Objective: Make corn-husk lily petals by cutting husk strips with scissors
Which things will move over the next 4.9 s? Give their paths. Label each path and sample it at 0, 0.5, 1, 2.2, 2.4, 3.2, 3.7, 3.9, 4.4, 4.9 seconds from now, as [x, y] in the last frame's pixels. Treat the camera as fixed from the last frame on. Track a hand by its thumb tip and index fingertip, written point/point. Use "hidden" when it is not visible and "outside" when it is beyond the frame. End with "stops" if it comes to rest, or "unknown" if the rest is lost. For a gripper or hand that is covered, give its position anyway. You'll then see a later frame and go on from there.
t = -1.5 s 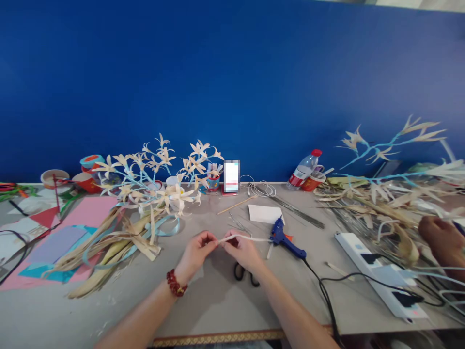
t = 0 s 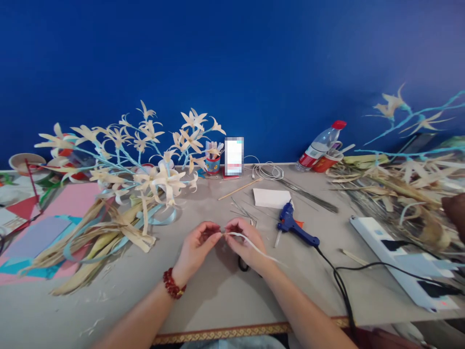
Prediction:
narrow pale corn-husk strip: [248, 241] [250, 238] [248, 257] [239, 218] [237, 217] [199, 236] [201, 233] [200, 234] [198, 232] [193, 230]
black-handled scissors: [245, 263] [245, 263] [245, 263] [245, 263] [245, 263] [253, 252] [266, 258] [267, 264] [278, 275] [235, 270]
left hand: [220, 234]/[221, 233] [218, 233]/[221, 238] [215, 233]/[216, 235] [221, 237]/[222, 241] [222, 238]/[221, 242] [230, 251]/[227, 251] [223, 241]/[220, 241] [223, 241]/[220, 242] [220, 239]/[218, 239] [209, 231]/[208, 231]
right hand: [227, 236]/[226, 232] [225, 235]/[226, 231] [224, 237]/[224, 243] [229, 231]/[229, 235] [226, 234]/[229, 238] [252, 268]/[260, 270] [262, 278]/[276, 288] [260, 274]/[277, 286] [288, 295]/[288, 291] [232, 278]/[240, 279]

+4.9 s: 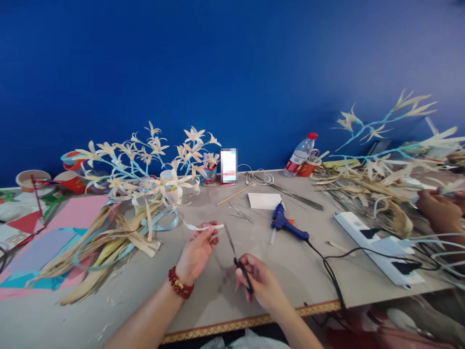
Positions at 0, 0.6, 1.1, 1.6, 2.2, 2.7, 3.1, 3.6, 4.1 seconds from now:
narrow pale corn-husk strip: [198, 228] [198, 229] [208, 231] [222, 225] [218, 220] [221, 221] [222, 224] [222, 217] [224, 220]
black-handled scissors: [236, 260] [223, 255] [244, 241] [244, 240] [243, 250] [243, 244] [239, 242] [235, 247] [236, 250]
left hand: [212, 228]/[210, 228] [213, 229]/[212, 228] [228, 242]/[227, 241] [233, 246]/[233, 249] [229, 242]/[227, 248] [227, 243]/[227, 254] [224, 241]/[225, 254] [224, 237]/[224, 243] [220, 235]/[221, 242]
right hand: [234, 267]/[241, 270] [220, 259]/[228, 267] [233, 252]/[241, 249] [233, 250]/[244, 247] [236, 255]/[243, 258] [241, 250]/[248, 251] [246, 251]/[250, 243] [241, 256]/[244, 248] [221, 231]/[226, 235]

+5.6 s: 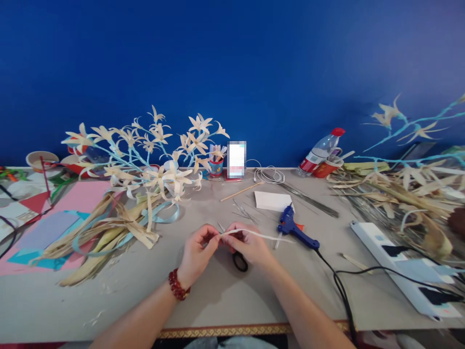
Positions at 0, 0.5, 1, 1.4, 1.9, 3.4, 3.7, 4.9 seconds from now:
narrow pale corn-husk strip: [251, 233] [253, 242] [252, 244] [251, 259] [255, 256] [257, 254] [267, 248] [257, 251]
right hand: [224, 237]/[226, 241] [229, 236]/[230, 241] [228, 236]/[230, 241] [226, 238]/[228, 245] [227, 237]/[230, 244] [229, 234]/[231, 242] [237, 230]/[238, 237] [228, 236]/[228, 239]

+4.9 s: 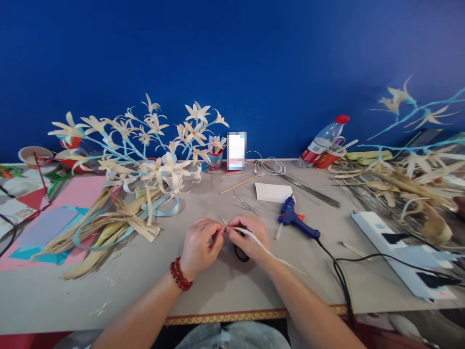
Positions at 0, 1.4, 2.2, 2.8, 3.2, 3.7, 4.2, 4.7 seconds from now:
narrow pale corn-husk strip: [258, 241] [259, 249] [252, 244] [231, 246] [231, 240] [231, 240] [230, 215] [223, 199]
thin wooden stick: [239, 184] [239, 184] [239, 184] [239, 184] [239, 184] [239, 184] [239, 184] [236, 171]
left hand: [221, 232]/[224, 235] [219, 229]/[222, 236] [219, 229]/[221, 236] [212, 230]/[223, 225] [220, 228]/[221, 231] [221, 233]/[220, 238] [218, 228]/[217, 232] [213, 224]/[213, 226]
right hand: [229, 228]/[229, 231] [229, 227]/[229, 229] [227, 226]/[228, 230] [231, 230]/[230, 238] [227, 236]/[229, 239] [230, 236]/[234, 238] [239, 198]/[240, 203] [244, 174]/[243, 173]

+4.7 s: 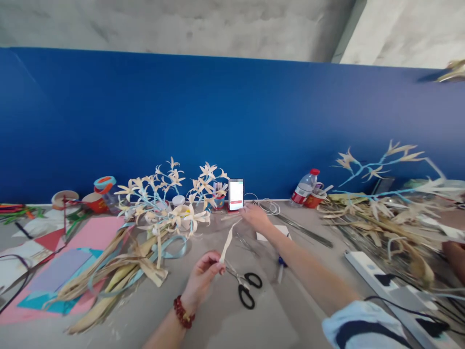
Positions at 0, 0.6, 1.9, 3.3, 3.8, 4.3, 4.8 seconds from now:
narrow pale corn-husk strip: [228, 240] [236, 255] [243, 268] [244, 265] [241, 281] [240, 266] [243, 267]
thin wooden stick: [237, 213] [241, 262] [231, 271] [235, 272] [240, 270] [231, 275] [231, 274]
left hand: [221, 264]/[221, 266] [230, 272]/[230, 275] [233, 279]/[233, 283] [235, 287]/[236, 280] [234, 285]/[231, 288] [235, 285]/[232, 286] [233, 280]/[235, 280]
right hand: [244, 216]/[243, 215] [250, 268]/[247, 283] [238, 280]/[236, 296] [242, 277]/[247, 302] [246, 277]/[253, 305] [239, 283]/[242, 305] [235, 280]/[236, 297]

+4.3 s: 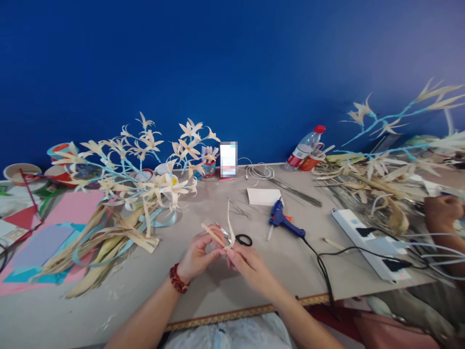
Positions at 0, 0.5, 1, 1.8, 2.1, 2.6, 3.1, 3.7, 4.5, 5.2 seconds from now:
narrow pale corn-husk strip: [232, 233] [235, 233] [230, 250] [236, 242] [225, 226] [217, 217] [221, 221] [221, 225] [220, 226] [226, 223]
thin wooden stick: [222, 243] [222, 242] [228, 242] [273, 236] [248, 208] [239, 206] stops
left hand: [226, 251]/[223, 251] [224, 246]/[226, 246] [225, 250]/[223, 252] [220, 246]/[219, 249] [216, 236]/[215, 238] [213, 231]/[212, 231] [216, 232]/[216, 237] [217, 233]/[216, 239] [217, 233]/[217, 238] [220, 237]/[221, 240]
right hand: [230, 250]/[233, 266] [226, 247]/[227, 260] [233, 245]/[242, 268] [270, 226]/[276, 249] [250, 215]/[245, 208] [219, 230]/[220, 233] [220, 227]/[225, 232] [221, 232]/[224, 235] [222, 234]/[224, 237] [224, 230]/[226, 235]

